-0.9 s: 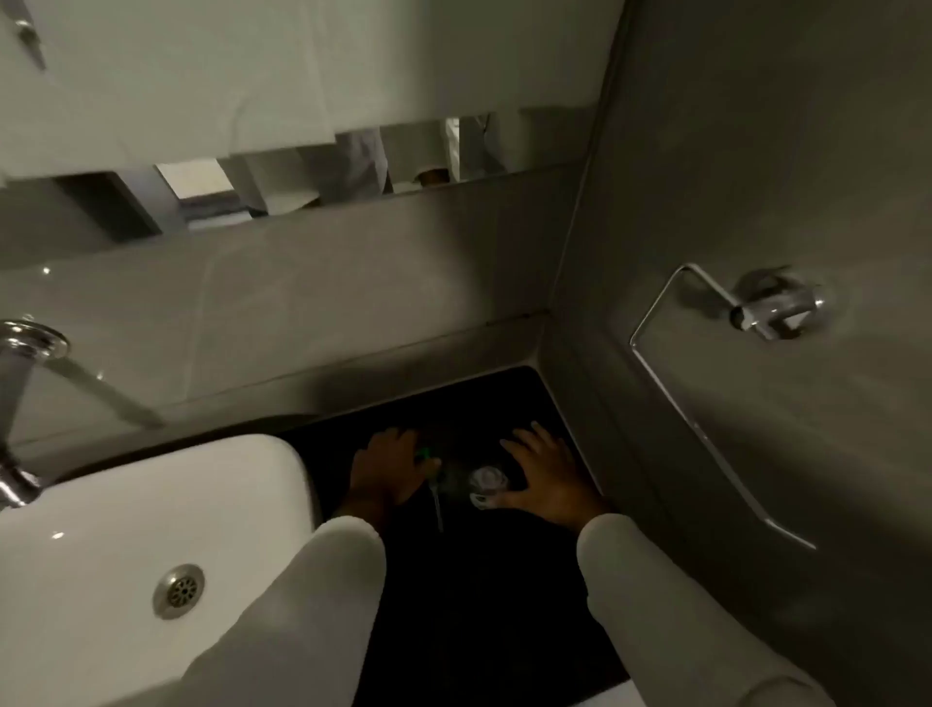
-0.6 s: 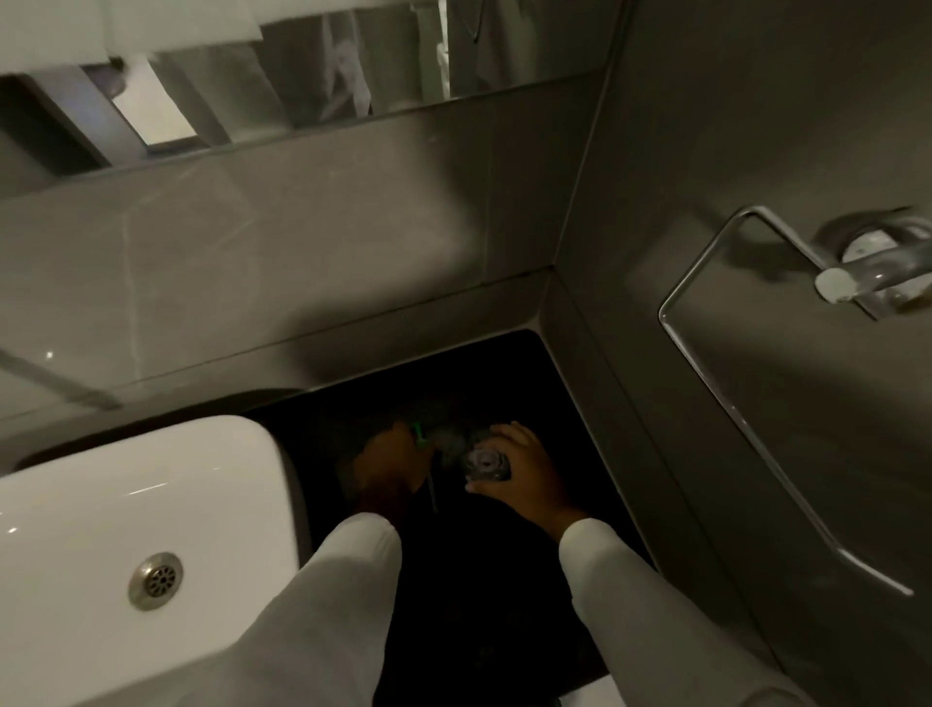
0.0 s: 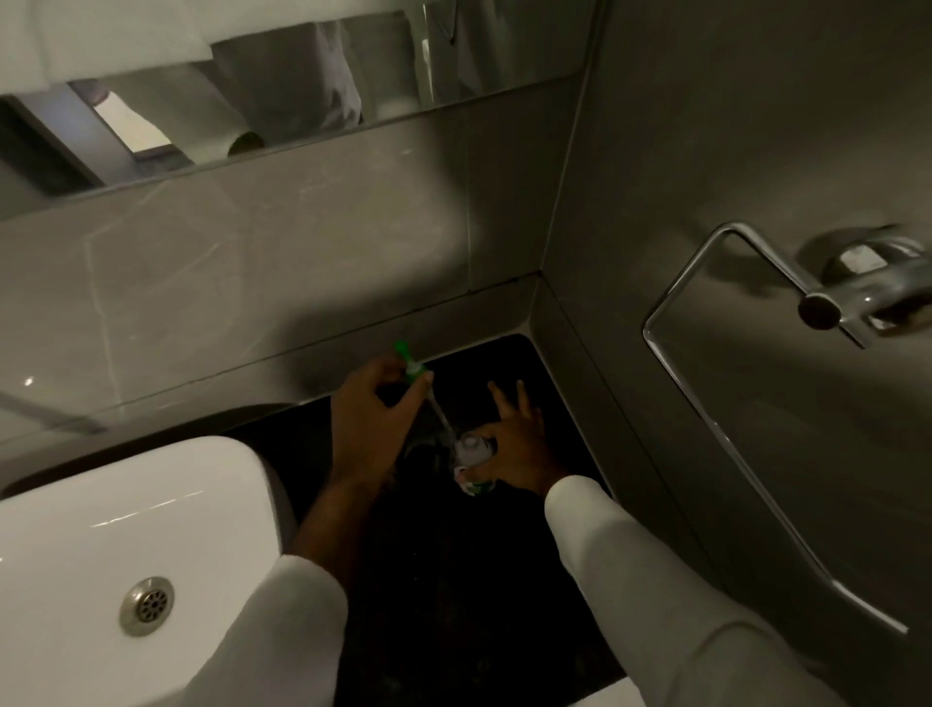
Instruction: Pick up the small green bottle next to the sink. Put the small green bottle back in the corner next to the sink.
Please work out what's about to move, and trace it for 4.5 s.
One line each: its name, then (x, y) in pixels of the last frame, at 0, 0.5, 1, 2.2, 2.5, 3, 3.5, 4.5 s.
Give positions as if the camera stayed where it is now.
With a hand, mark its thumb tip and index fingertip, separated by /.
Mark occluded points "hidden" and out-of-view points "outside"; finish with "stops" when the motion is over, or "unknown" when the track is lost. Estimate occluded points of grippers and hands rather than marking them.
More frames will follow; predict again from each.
green pump cap with dip tube: (417, 373) (443, 380) (465, 408) (474, 435) (479, 433) (477, 432) (482, 438) (475, 456)
left hand: (427, 376)/(410, 369) (455, 388)/(437, 369) (474, 428)/(464, 413) (484, 449)/(467, 406) (491, 453)/(463, 392) (472, 451)/(468, 408) (478, 447)/(485, 414) (469, 457)/(484, 465)
right hand: (459, 474)/(470, 451) (460, 480)/(469, 455) (459, 479)/(470, 453) (462, 477)/(472, 445) (463, 474)/(476, 421) (462, 475)/(493, 397) (465, 480)/(493, 405) (464, 492)/(469, 459)

